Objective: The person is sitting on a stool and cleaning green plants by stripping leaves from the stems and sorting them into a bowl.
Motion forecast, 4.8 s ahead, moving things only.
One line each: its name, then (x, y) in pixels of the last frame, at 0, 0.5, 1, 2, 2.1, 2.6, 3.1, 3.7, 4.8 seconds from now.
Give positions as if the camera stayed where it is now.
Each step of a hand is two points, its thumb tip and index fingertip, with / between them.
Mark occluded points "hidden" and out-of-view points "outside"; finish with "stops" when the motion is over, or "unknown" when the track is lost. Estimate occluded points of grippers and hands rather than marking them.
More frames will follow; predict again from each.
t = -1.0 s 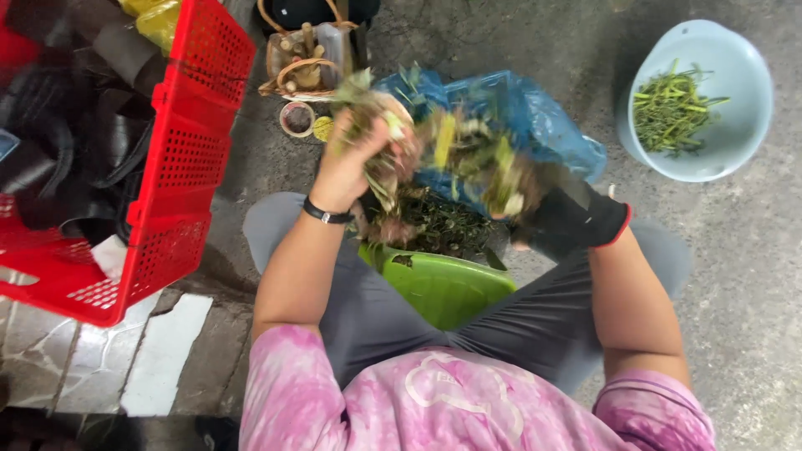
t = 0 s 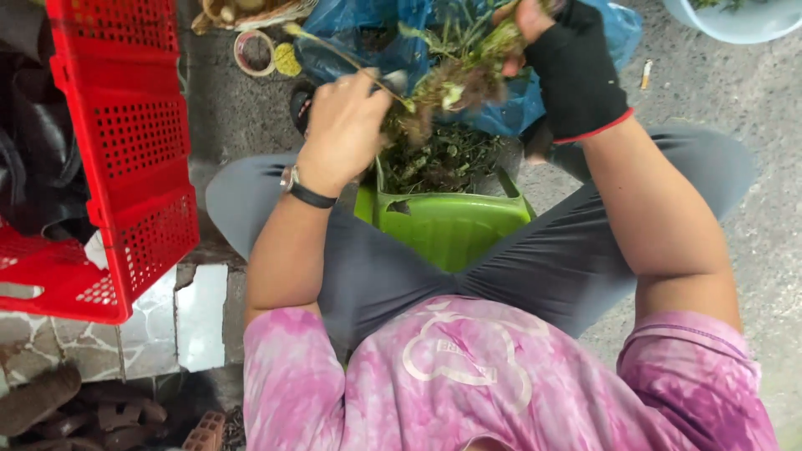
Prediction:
green plant stem with roots: (466, 69) (456, 9) outside (468, 80) (480, 71) (481, 72) (469, 33) (481, 54) (492, 82)
leafy plant clump with brown roots: (391, 125) hidden hidden (294, 186) stops
left hand: (366, 116)/(382, 100) (438, 89)/(410, 34) (392, 53)/(381, 46) (416, 81)/(404, 102) (432, 95)/(415, 115) (421, 86)/(409, 103) (408, 70)/(395, 84) (423, 81)/(413, 84) (441, 96)/(426, 114)
right hand: (521, 15)/(503, 3) (418, 80)/(427, 80) (484, 50)/(493, 37) (486, 78)/(497, 61) (507, 58)/(519, 40) (524, 36)/(539, 23) (508, 35)/outside (535, 28)/(552, 12) (511, 94)/(525, 59)

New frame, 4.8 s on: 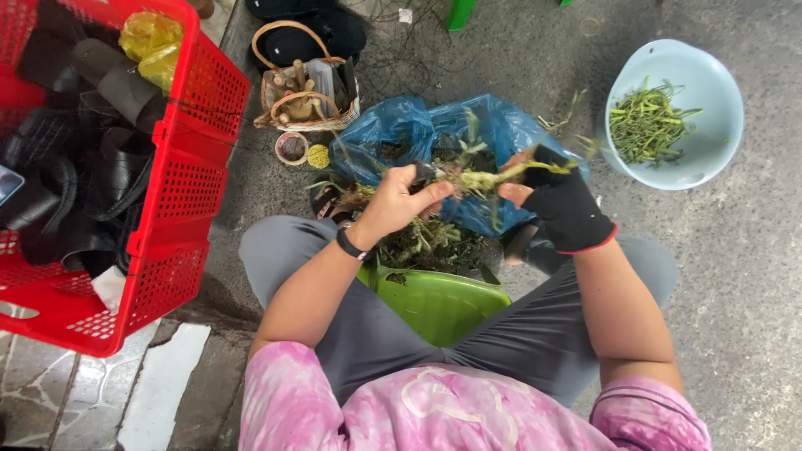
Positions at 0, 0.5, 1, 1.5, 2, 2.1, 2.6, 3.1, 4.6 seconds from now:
green plant stem with roots: (486, 180) (499, 193) (494, 189) (487, 178) (479, 170) (482, 173) (498, 198) (493, 188) (485, 181)
left hand: (450, 184)/(437, 196) (459, 195)/(452, 209) (455, 192)/(446, 206) (453, 185)/(442, 199) (442, 176)/(437, 187) (447, 177)/(442, 188) (456, 203)/(451, 214) (459, 193)/(457, 208) (467, 197)/(467, 202)
right hand: (499, 190)/(509, 169) (559, 172)/(573, 144) (575, 198)/(578, 114) (492, 184)/(499, 168) (536, 150)/(539, 151) (510, 182)/(505, 151) (476, 204)/(486, 187) (484, 200)/(500, 159) (494, 174)/(492, 167)

